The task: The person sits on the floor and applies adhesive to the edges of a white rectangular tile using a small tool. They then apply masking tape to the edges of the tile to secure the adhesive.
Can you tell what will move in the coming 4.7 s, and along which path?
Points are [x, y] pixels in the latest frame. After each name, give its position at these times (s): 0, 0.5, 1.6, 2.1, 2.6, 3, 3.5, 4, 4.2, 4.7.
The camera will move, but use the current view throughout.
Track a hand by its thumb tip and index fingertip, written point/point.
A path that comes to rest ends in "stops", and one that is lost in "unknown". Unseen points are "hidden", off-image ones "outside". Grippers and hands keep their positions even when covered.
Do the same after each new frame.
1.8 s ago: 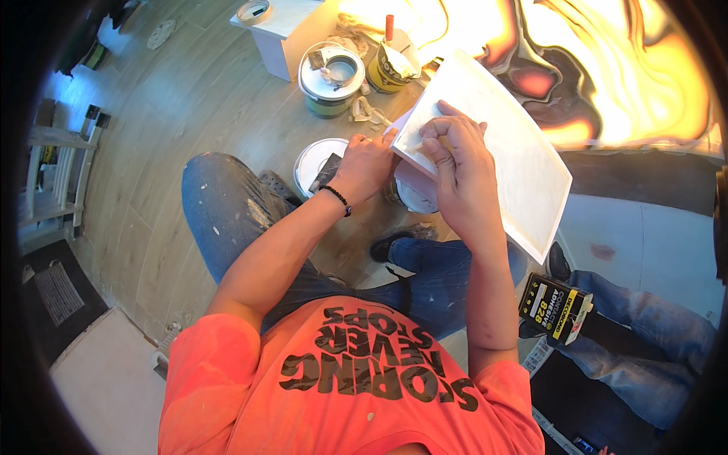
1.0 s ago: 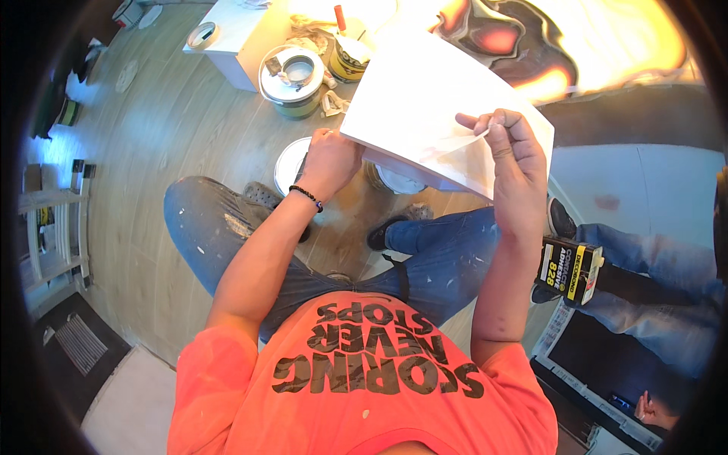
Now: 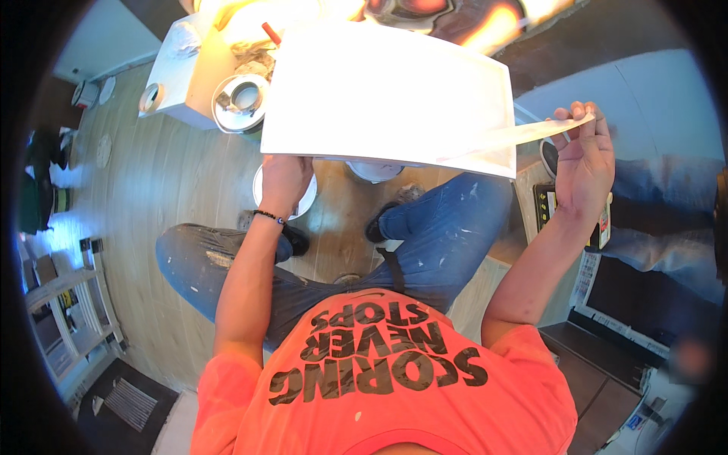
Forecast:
glossy white rectangular panel: [389, 97] [378, 103] [363, 106] [379, 98] [392, 99] [392, 99] [392, 99] [392, 99] [392, 99] [410, 98]
strip of masking tape: [512, 135] [576, 140] hidden hidden hidden hidden hidden outside outside [259, 46]
left hand: [308, 150]/[304, 142] [302, 151]/[297, 143] [296, 148]/[289, 139] [284, 152]/[278, 141] [425, 114]/outside unknown
right hand: [593, 117]/[583, 110] [655, 131]/[647, 119] unknown

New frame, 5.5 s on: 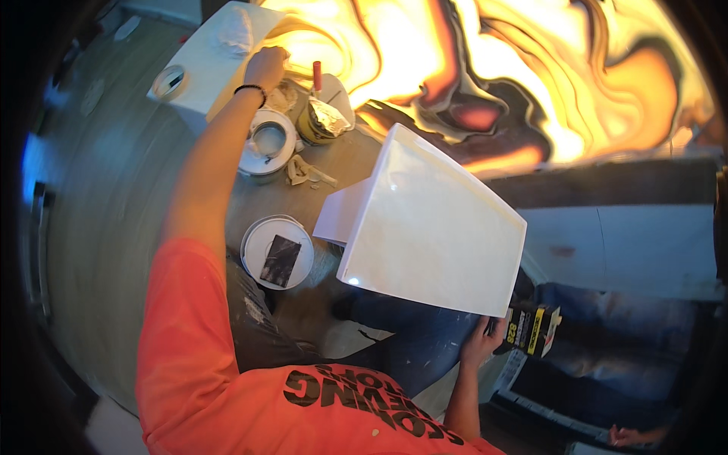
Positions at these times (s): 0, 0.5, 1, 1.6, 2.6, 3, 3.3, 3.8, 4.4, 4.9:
glossy white rectangular panel: [435, 225] [415, 238] [394, 213] [388, 196] [387, 206] [387, 206] [384, 202] [381, 202] [384, 195] [384, 192]
strip of masking tape: [461, 176] [447, 179] [446, 166] [475, 184] hidden hidden hidden hidden hidden [516, 221]
left hand: [285, 58]/[286, 58] [270, 59]/[270, 55] outside [532, 219]/[537, 207] [515, 219]/[514, 210] [516, 220]/[514, 211] [516, 221]/[514, 212] [514, 218]/[512, 210] [512, 215]/[510, 209] [519, 224]/[517, 214]
right hand: [487, 315]/[491, 312] [484, 313]/[489, 308] [498, 289]/[498, 282] [510, 214]/[501, 211] stops

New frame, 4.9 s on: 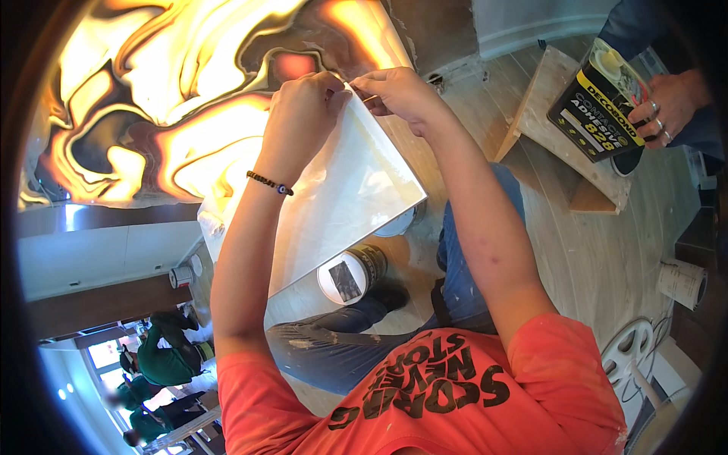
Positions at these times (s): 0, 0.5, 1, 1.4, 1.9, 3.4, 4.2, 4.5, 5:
glossy white rectangular panel: [325, 188] [326, 190] [327, 194] [332, 195] [327, 196] [330, 192] [332, 193] [339, 187] [343, 183]
strip of masking tape: [341, 96] [337, 90] [332, 104] [303, 127] [250, 166] [160, 254] [103, 267] [150, 244] [214, 199]
left hand: [343, 94]/[337, 90] [340, 96]/[331, 95] [324, 108]/[321, 108] [286, 130]/[289, 132] [220, 179]/[227, 176] [109, 303]/[109, 293] [58, 289]/[56, 277] [110, 233]/[110, 227] [201, 197]/[201, 192]
right hand: [355, 82]/[350, 91] [358, 83]/[351, 92] [360, 83]/[356, 93] [364, 83]/[358, 93] [369, 81]/[364, 91] [379, 79]/[373, 87] [382, 77]/[375, 84] [384, 79]/[374, 86] [388, 72]/[376, 82]

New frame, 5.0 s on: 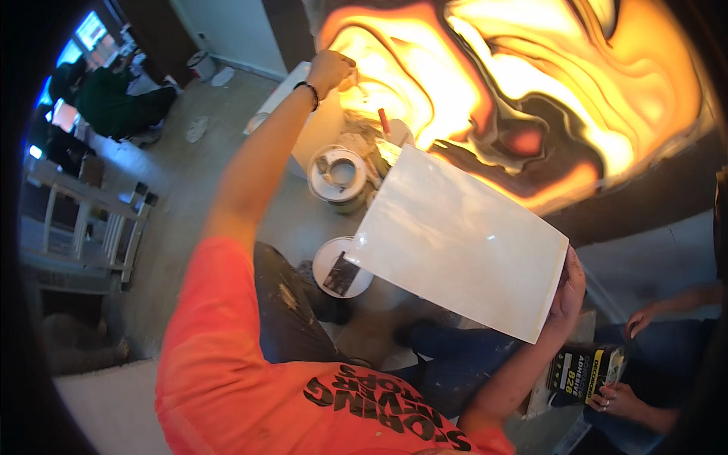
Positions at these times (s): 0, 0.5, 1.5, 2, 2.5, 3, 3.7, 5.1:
glossy white rectangular panel: [461, 239] [459, 256] [463, 256] [470, 255] [459, 250] [449, 250] stops
strip of masking tape: [355, 86] [356, 111] [348, 104] [344, 101] [347, 102] stops
left hand: [353, 70]/[356, 67] [360, 102]/[361, 98] [333, 92]/[338, 90] [337, 89]/[336, 82] [339, 82]/[340, 78] [344, 88]/[342, 85] [343, 88]/[342, 83] [336, 87]/[347, 85]

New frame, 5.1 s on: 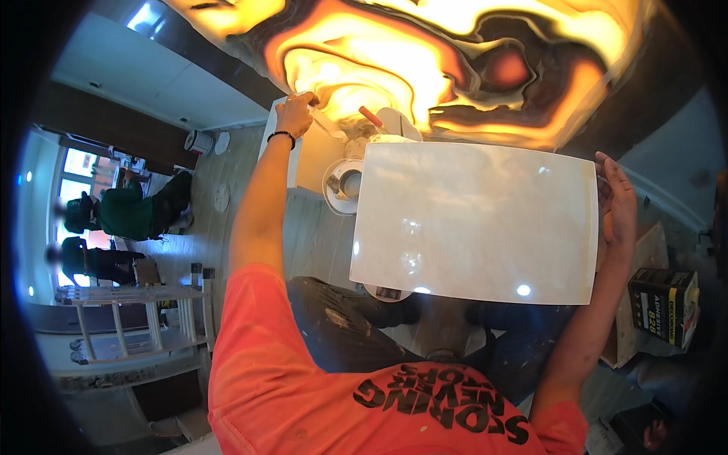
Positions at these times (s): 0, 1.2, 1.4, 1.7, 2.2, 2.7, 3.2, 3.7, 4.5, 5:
glossy white rectangular panel: [475, 222] [479, 223] [480, 222] [482, 214] [485, 205] [485, 208] [488, 213] [489, 216] stops
strip of masking tape: [326, 123] [333, 127] [332, 123] [331, 125] [331, 127] [335, 132] [348, 138] [346, 134] stops
left hand: [306, 112]/[315, 105] [321, 115]/[320, 113] [320, 111]/[321, 107] [321, 111]/[319, 111] [318, 114]/[315, 111] [324, 116]/[324, 110] [337, 134]/[343, 129] [340, 125]/[336, 117] [339, 122]/[334, 122] [331, 123]/[331, 117]

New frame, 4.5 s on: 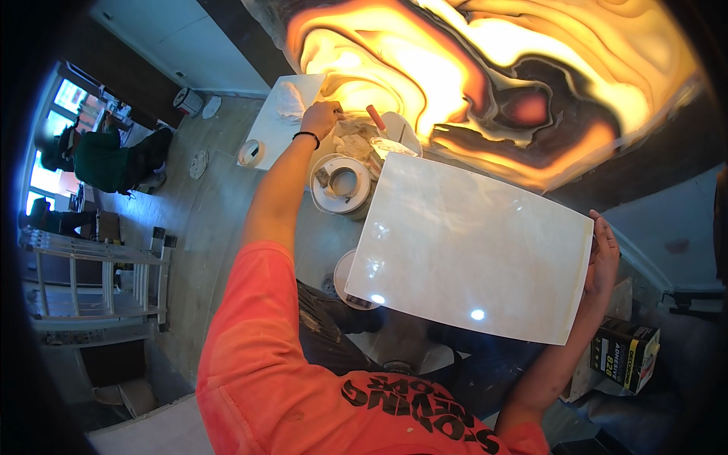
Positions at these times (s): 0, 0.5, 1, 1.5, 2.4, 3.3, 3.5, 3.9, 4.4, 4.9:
glossy white rectangular panel: [473, 246] [472, 247] [472, 247] [471, 248] [473, 250] [487, 228] [491, 230] [501, 232] stops
left hand: [343, 116]/[337, 115] [334, 114]/[334, 108] [331, 116]/[330, 115] [333, 123]/[325, 121] [333, 116]/[339, 107] [550, 325]/[558, 321] stops
right hand: [601, 220]/[590, 212] [600, 218]/[589, 212] [600, 219]/[589, 213] [599, 219]/[589, 212] [601, 221]/[590, 214] [589, 218]/[575, 212] [589, 220]/[574, 212] [592, 222]/[575, 215] [595, 225]/[577, 216] [600, 227]/[580, 218]

